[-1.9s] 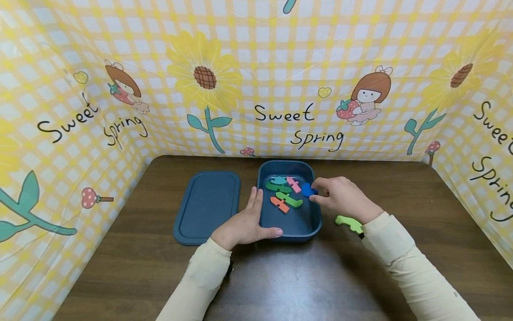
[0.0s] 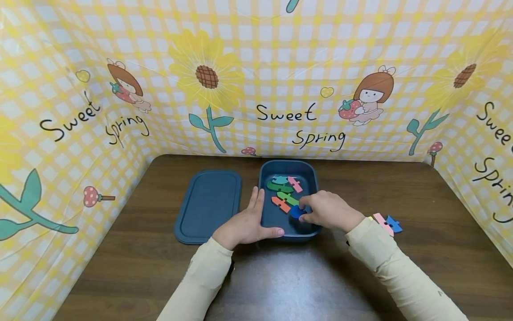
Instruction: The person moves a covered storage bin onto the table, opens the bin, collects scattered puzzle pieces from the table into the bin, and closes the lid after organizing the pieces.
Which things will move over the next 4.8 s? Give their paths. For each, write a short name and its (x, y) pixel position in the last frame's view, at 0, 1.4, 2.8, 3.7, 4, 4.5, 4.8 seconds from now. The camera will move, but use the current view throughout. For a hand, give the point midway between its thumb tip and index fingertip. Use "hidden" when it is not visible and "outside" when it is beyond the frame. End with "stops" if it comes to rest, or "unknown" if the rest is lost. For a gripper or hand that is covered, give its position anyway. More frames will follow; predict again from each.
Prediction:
blue notched puzzle piece: (394, 225) (394, 225) (394, 225) (397, 222) (399, 219) (392, 211) (382, 206)
right hand: (290, 215) (342, 205) (387, 226) (385, 225) (388, 221) (380, 212) (370, 208)

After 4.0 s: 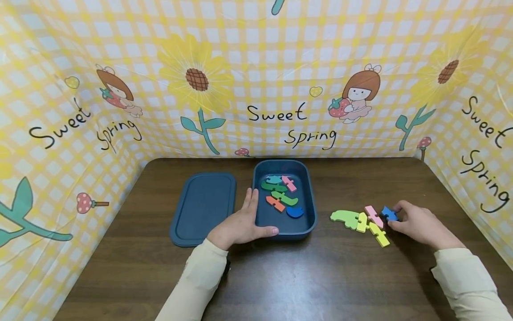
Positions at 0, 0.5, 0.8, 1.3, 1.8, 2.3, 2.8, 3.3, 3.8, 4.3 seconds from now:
blue notched puzzle piece: (390, 214) (381, 206) (372, 201) (356, 197) (337, 193) (324, 192) (307, 193) (289, 198) (281, 204) (276, 208)
right hand: (380, 217) (372, 208) (362, 204) (347, 202) (329, 198) (316, 196) (299, 197) (283, 201) (274, 206) (268, 210)

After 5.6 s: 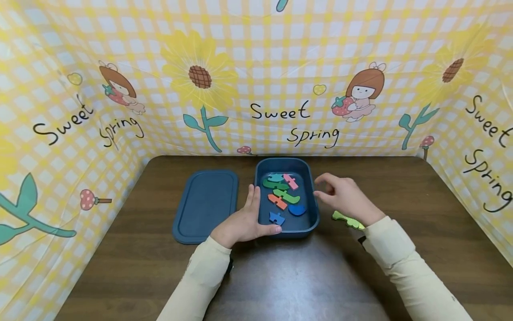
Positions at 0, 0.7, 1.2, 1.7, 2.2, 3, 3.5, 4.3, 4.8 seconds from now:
light pink puzzle piece: (375, 213) (375, 213) (381, 210) (384, 211) (378, 205) (357, 198) (346, 194) (324, 191) (310, 190)
right hand: (305, 190) (359, 207) (372, 214) (378, 217) (373, 210) (354, 203) (344, 200) (322, 197) (307, 196)

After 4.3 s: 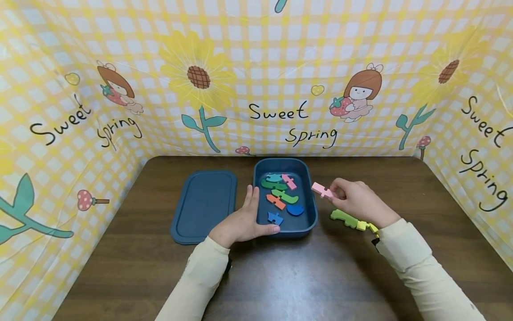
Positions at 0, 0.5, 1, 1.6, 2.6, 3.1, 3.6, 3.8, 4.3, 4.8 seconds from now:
light pink puzzle piece: (322, 191) (308, 190) (294, 191) (286, 196) (281, 204) (282, 214) stops
long yellow puzzle piece: (374, 228) (374, 228) (374, 228) (374, 228) (374, 228) (374, 228) (374, 228) (374, 228) (378, 229) (386, 224)
right hand: (320, 197) (306, 196) (294, 198) (285, 201) (279, 201) (293, 194) (335, 198) (352, 209) (374, 235) (380, 234)

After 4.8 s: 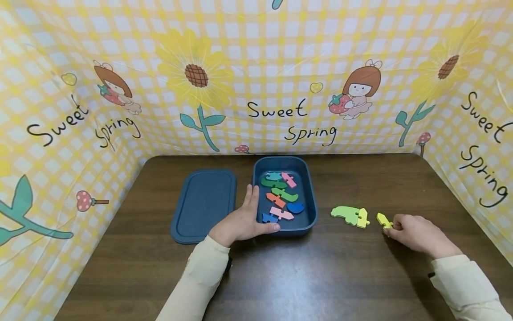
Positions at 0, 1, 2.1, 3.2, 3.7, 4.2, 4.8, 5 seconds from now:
long yellow puzzle piece: (386, 222) (384, 215) (367, 199) (341, 188) (326, 185) (314, 183) (301, 180) (298, 179)
right hand: (380, 232) (382, 223) (364, 207) (340, 196) (324, 192) (311, 190) (298, 187) (296, 186)

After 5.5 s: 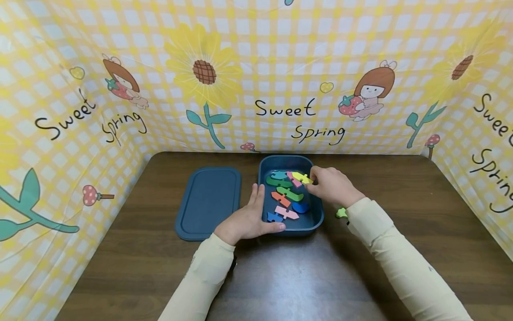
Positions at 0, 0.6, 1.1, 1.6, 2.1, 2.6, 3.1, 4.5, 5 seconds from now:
long yellow puzzle piece: (301, 178) (297, 189) stops
short yellow puzzle piece: (369, 223) (369, 223) (369, 223) (369, 223) (369, 223) (369, 222) (370, 222) (357, 202) (345, 197)
right hand: (299, 184) (296, 182) (310, 179) (344, 203) (358, 218) (364, 227) (364, 227) (351, 206) (340, 202)

